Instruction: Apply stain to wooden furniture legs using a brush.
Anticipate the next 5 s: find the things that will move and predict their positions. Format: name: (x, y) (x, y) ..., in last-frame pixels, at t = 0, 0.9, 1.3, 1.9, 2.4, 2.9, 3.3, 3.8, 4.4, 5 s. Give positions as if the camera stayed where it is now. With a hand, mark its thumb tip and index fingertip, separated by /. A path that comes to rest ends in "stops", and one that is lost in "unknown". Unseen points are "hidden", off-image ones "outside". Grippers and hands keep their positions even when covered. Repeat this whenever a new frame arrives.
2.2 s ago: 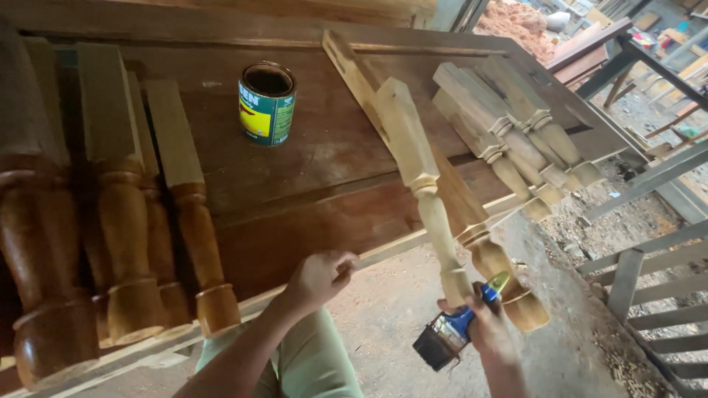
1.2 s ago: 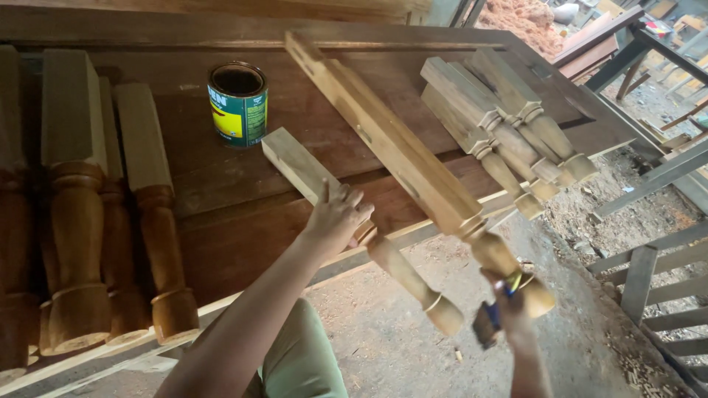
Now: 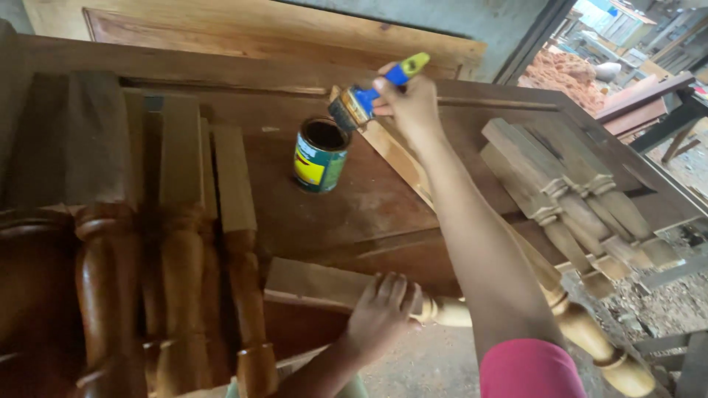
short turned wooden leg: (404, 304) (406, 296) (412, 299) (416, 300) stops
blue-handled paintbrush: (374, 94) (340, 118) (354, 93) (347, 93) (344, 101) (358, 107) (365, 110) (369, 104) (361, 105) (357, 95)
right hand: (378, 80)/(380, 73) (329, 117)/(332, 116) (350, 78)/(353, 77) (339, 85)/(343, 81) (342, 89)/(342, 85) (368, 93)/(368, 92) (377, 97)/(379, 96) (385, 91)/(385, 90) (353, 99)/(357, 95) (353, 84)/(355, 83)

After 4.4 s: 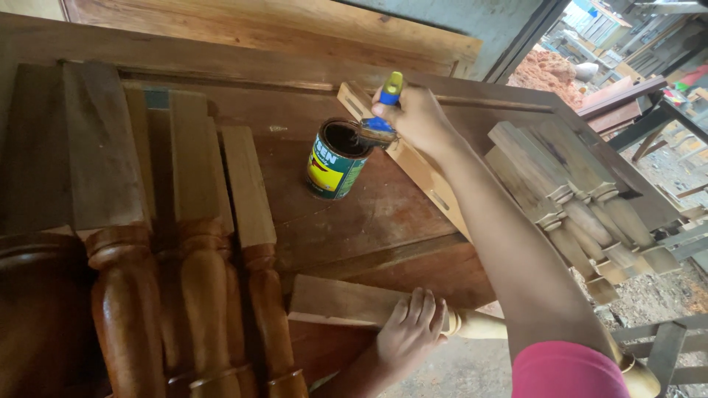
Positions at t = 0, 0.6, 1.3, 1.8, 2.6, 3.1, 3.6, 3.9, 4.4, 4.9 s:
short turned wooden leg: (431, 317) (435, 316) (432, 317) (425, 311) (401, 308) (416, 313) (418, 315) (421, 316) (416, 329) (418, 341)
blue-handled paintbrush: (382, 115) (377, 104) (411, 120) (523, 194) outside (520, 384) outside (529, 395) outside outside
left hand: (440, 342)/(438, 297) (444, 337)/(440, 297) (447, 334)/(438, 296) (440, 333)/(437, 293) (407, 337)/(407, 285) (402, 343)/(381, 289) (407, 345)/(387, 290) (406, 339)/(395, 291) (399, 347)/(395, 316) (392, 339)/(400, 323)
right hand: (374, 108)/(377, 104) (374, 93)/(375, 91) (413, 98)/(418, 98) (571, 212)/(557, 205) outside outside outside outside outside outside

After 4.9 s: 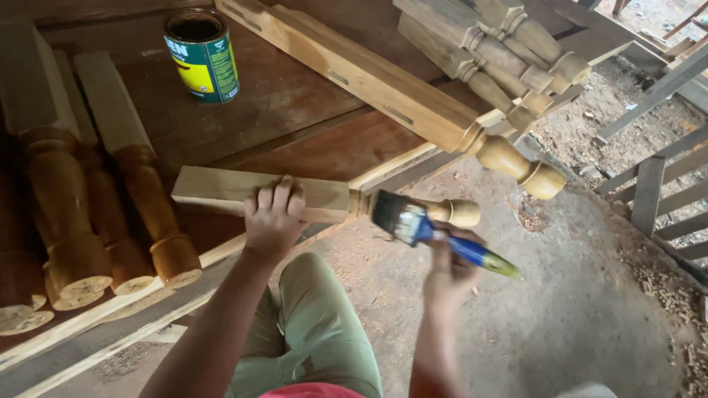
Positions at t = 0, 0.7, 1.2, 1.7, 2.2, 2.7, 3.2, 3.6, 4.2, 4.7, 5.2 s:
short turned wooden leg: (326, 200) (325, 200) (328, 188) (326, 176) (324, 171) (323, 174) (324, 167) (323, 168) stops
blue-handled paintbrush: (435, 233) (429, 231) (427, 231) (434, 231) (447, 236) (458, 241) (452, 224) (417, 211) (435, 226) (460, 230) (461, 233)
left hand: (305, 205)/(300, 184) (309, 222)/(304, 179) (307, 207)/(305, 172) (328, 194)/(301, 159) (329, 181)/(307, 147) (331, 164)/(287, 169) (327, 150)/(311, 147) (325, 156)/(311, 147) (328, 159)/(307, 159) (321, 158)/(307, 155) (321, 157)/(306, 156)
right hand: (443, 238)/(459, 235) (437, 238)/(454, 233) (437, 240)/(454, 238) (441, 244)/(454, 243) (453, 249)/(466, 250) (461, 251)/(474, 258) (453, 230)/(464, 233) (423, 221)/(433, 220) (441, 238)/(453, 239) (464, 241)/(476, 245) (457, 241)/(466, 244)

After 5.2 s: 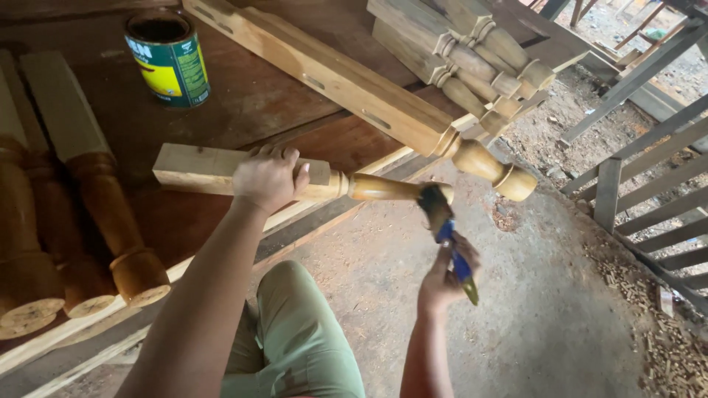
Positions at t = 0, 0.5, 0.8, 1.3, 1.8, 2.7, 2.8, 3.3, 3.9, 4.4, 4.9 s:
short turned wooden leg: (306, 180) (304, 180) (304, 179) (307, 174) (305, 170) stops
blue-handled paintbrush: (446, 235) (380, 246) (427, 236) (440, 233) (443, 237) (455, 236) (464, 240) (455, 245) (437, 262) (447, 232) (459, 218)
left hand: (303, 164)/(288, 163) (303, 166)/(287, 165) (304, 165)/(288, 163) (308, 147)/(292, 153) (302, 138)/(287, 155) (299, 142)/(289, 152) (300, 142)/(290, 152) (302, 142)/(290, 152) (313, 139)/(295, 144) (311, 145)/(296, 160) (311, 148)/(298, 156)
right hand: (443, 244)/(452, 246) (373, 253)/(379, 258) (424, 247)/(428, 249) (439, 244)/(445, 246) (444, 249)/(448, 251) (469, 247)/(466, 251) (479, 251)/(478, 254) (464, 254)/(467, 260) (447, 273)/(453, 279) (455, 240)/(464, 249) (469, 231)/(473, 240)

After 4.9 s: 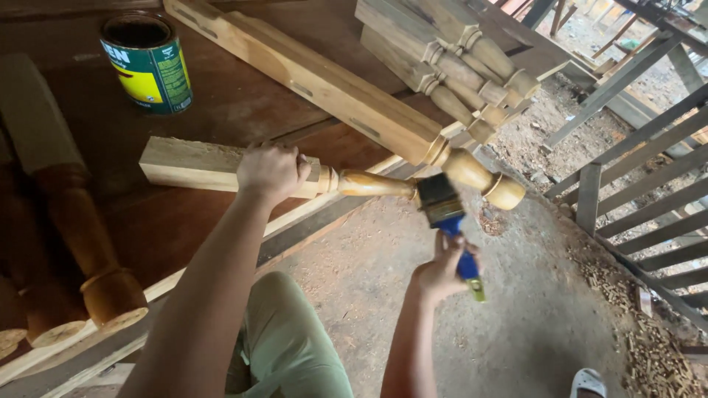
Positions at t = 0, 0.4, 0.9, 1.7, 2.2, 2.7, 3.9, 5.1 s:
blue-handled paintbrush: (450, 229) (429, 256) (442, 245) (421, 242) (421, 245) (423, 270) (421, 259) (407, 234)
right hand: (460, 243)/(464, 251) (441, 266)/(445, 270) (452, 260)/(459, 265) (417, 248)/(420, 250) (418, 253)/(423, 255) (434, 282)/(439, 284) (431, 272)/(437, 275) (404, 244)/(411, 244)

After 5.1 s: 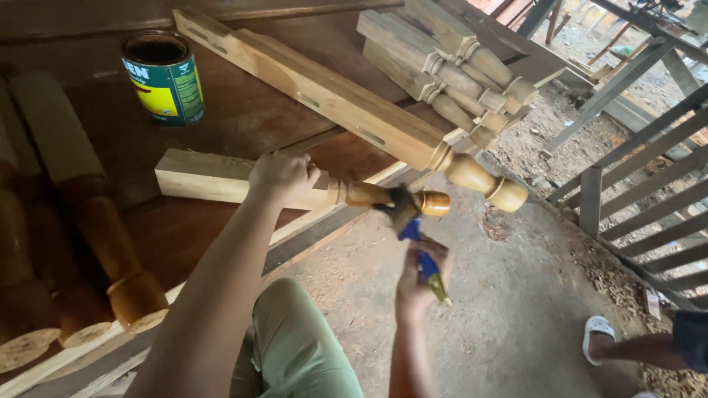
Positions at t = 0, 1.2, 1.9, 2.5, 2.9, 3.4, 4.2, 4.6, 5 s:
short turned wooden leg: (304, 188) (299, 189) (296, 188) (300, 187) (300, 189) (293, 190) stops
blue-handled paintbrush: (414, 235) (429, 189) (391, 181) (362, 261) (380, 210) (436, 263) (693, 318) hidden hidden
right hand: (411, 246)/(418, 245) (422, 186)/(433, 181) (405, 169)/(419, 159) (363, 258)/(369, 258) (380, 224)/(394, 232) (450, 273)/(463, 272) outside outside unknown

